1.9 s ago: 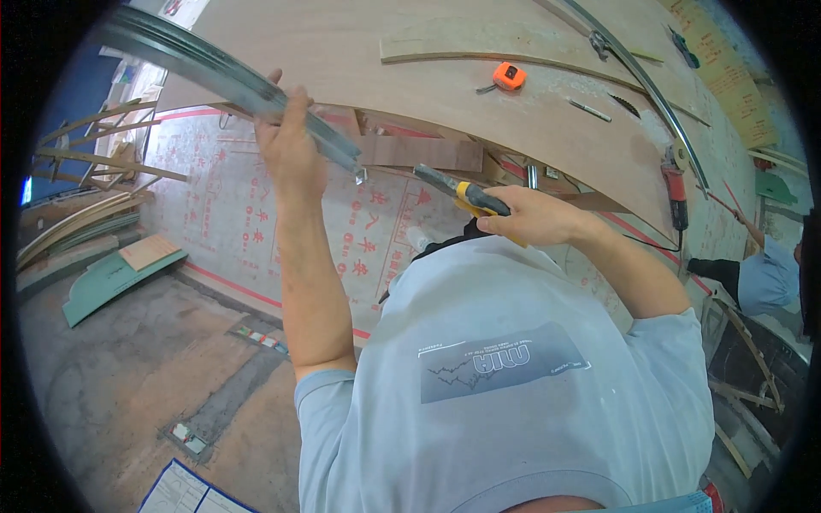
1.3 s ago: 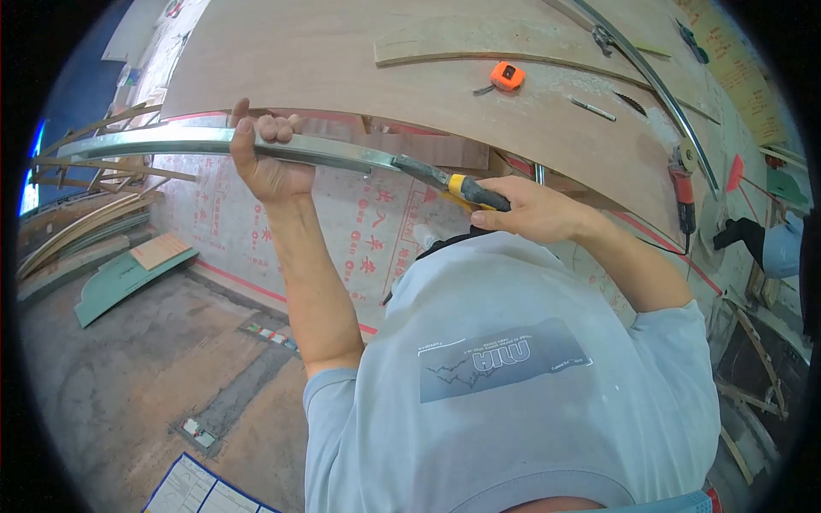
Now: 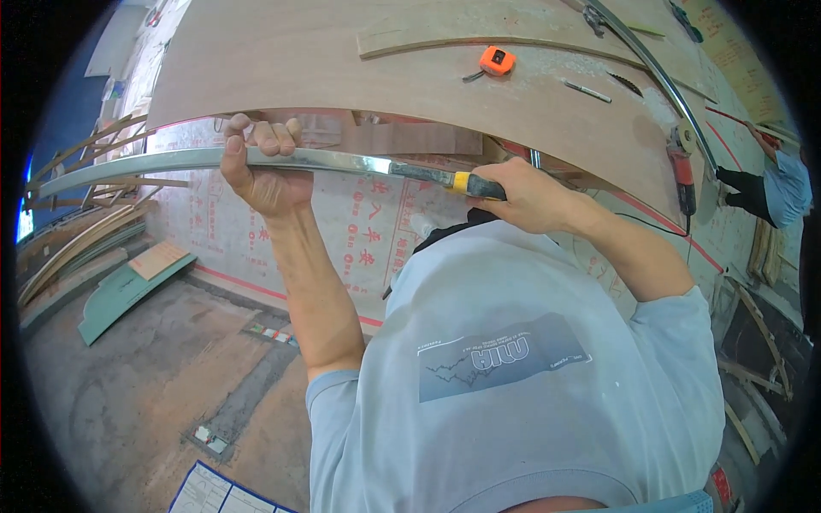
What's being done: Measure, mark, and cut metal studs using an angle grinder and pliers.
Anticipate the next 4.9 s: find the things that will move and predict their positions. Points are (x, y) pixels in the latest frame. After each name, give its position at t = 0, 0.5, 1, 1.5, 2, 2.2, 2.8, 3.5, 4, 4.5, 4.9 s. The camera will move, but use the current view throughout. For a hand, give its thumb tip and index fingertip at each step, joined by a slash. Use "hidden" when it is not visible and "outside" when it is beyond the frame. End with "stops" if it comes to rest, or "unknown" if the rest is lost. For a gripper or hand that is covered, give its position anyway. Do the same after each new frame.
silver metal stud: (224, 158) (235, 184) (266, 143) (276, 149) (287, 143) (295, 148) (321, 139) (337, 132) (291, 208) (229, 233) (136, 255)
yellow and black pliers: (455, 181) (468, 107) (460, 129) (477, 133) (466, 152) (464, 140) (479, 134) (479, 100) (525, 101) (493, 87) hidden
orange tape measure: (496, 62) (496, 62) (496, 62) (496, 62) (496, 62) (496, 62) (496, 62) (496, 62) (496, 62) (496, 68) (251, 93)
left hand: (237, 143)/(246, 116) (342, 119)/(327, 116) (268, 134)/(285, 107) (287, 133)/(291, 120) (273, 133)/(295, 105) (281, 132)/(302, 107) (302, 131)/(324, 108) (328, 108)/(346, 97) (278, 193)/(277, 191) (232, 234)/(237, 227) (139, 254)/(144, 260)
right hand: (478, 203)/(479, 195) (502, 135)/(509, 130) (497, 150)/(464, 160) (499, 143)/(489, 163) (487, 159)/(472, 175) (481, 147)/(461, 161) (493, 138)/(476, 156) (495, 128)/(501, 123) (525, 107)/(529, 79) (492, 68)/(495, 54) (248, 89)/(257, 80)

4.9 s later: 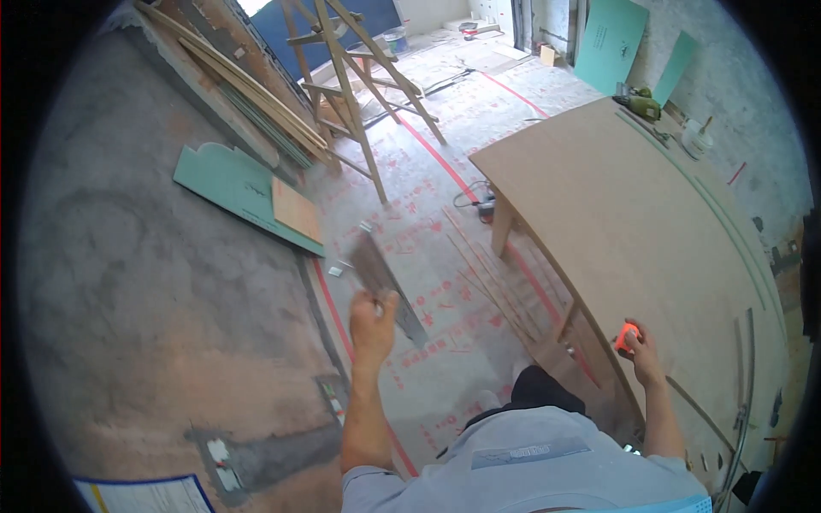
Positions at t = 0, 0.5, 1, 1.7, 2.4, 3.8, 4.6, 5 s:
silver metal stud: (387, 286) (310, 164) (294, 117) (343, 112) (336, 113) hidden (354, 120) (379, 107)
orange tape measure: (629, 339) (463, 180) (418, 103) (410, 51) hidden (309, 55) (292, 58) hidden
left hand: (398, 298)/(388, 300) (331, 163)/(324, 166) (310, 117)/(305, 120) (323, 111)/(332, 110) (317, 107)/(326, 109) (237, 100)/(242, 102) (376, 91)/(377, 96) (397, 109)/(397, 114)
right hand: (629, 330)/(628, 321) (463, 172)/(460, 175) (425, 92)/(416, 105) (408, 46)/(410, 52) (396, 64)/(412, 60) (309, 39)/(301, 35) (460, 110)/(462, 112) (493, 137)/(496, 141)

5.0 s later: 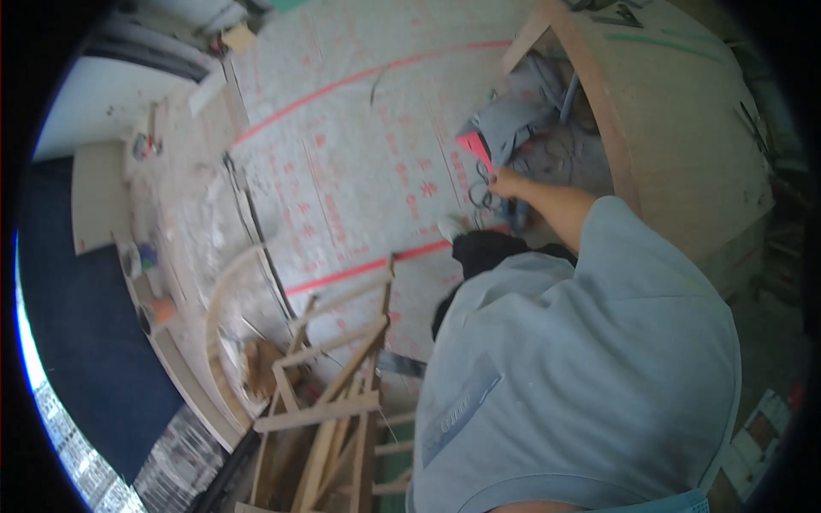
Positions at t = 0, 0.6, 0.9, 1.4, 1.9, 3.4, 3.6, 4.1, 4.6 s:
silver metal stud: (405, 367) (430, 346) (445, 373) (415, 369) (427, 352) (637, 299) (636, 313) (613, 354) (661, 326)
left hand: (413, 336)/(416, 335) (451, 351)/(450, 351) (463, 377)/(463, 379) (442, 362)/(436, 356) (445, 364)/(442, 361) (638, 311)/(637, 307) (641, 326)/(634, 322) (621, 361)/(613, 359) (644, 382)/(637, 383)
right hand: (491, 191)/(494, 189) (543, 203)/(546, 202) (456, 174)/(452, 174) (523, 283)/(526, 274) (603, 359)/(604, 358) (679, 339)/(676, 343) (698, 320)/(697, 322) (702, 298)/(700, 297) (678, 285)/(677, 284)

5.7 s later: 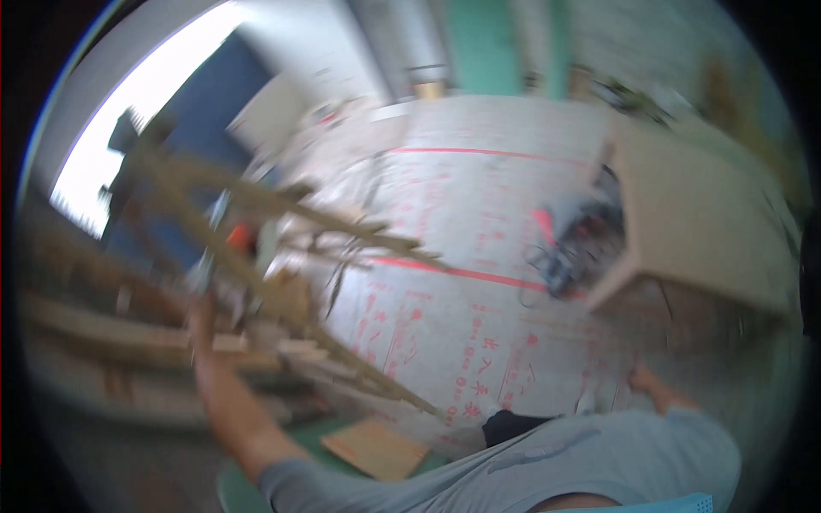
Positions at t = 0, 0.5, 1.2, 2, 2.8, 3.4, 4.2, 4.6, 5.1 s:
left hand: (212, 290)/(203, 289) (358, 281)/(356, 272) (631, 336)/(629, 332) (759, 336)/(757, 332) (773, 361)/(768, 360) (784, 372)/(781, 374) (794, 332)/(792, 332) (800, 302)/(798, 304) unknown
right hand: (626, 379)/(626, 378) (626, 428)/(627, 427) (668, 478)/(666, 479) (680, 494)/(679, 493) unknown

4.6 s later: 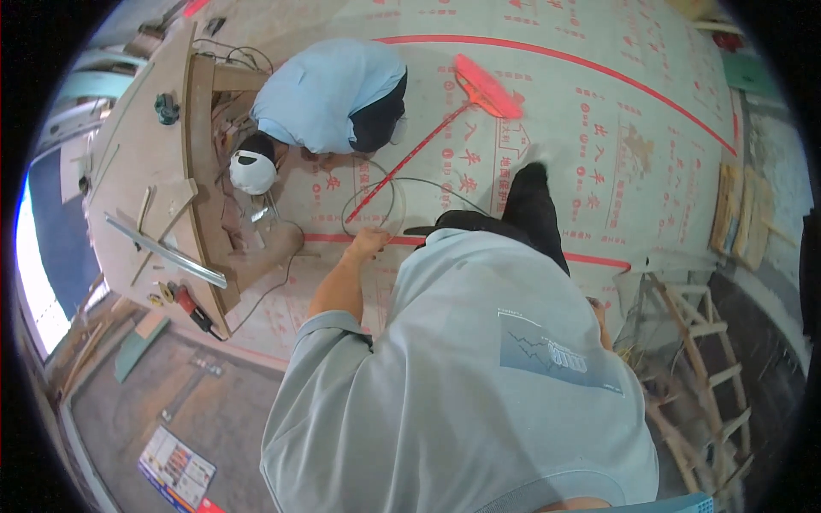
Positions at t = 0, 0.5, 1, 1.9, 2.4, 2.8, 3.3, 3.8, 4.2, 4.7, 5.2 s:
gray pneumatic nail gun: hidden (208, 32) (208, 32) (208, 32) (208, 32) (208, 32) (214, 30) (191, 23) outside hidden hidden
pale yellow air hose: hidden hidden hidden (224, 6) (224, 6) (224, 6) (224, 6) (182, 56) (151, 34) (180, 12) (203, 20)
left hand: (384, 241)/(383, 240) (444, 176)/(441, 182) (449, 93)/(446, 101) outside outside outside unknown
right hand: (584, 293)/(582, 294) (651, 88)/(649, 92) outside outside outside outside (224, 20)/(223, 24) (199, 17)/(202, 19) outside (177, 1)/(179, 5) (199, 13)/(201, 16)

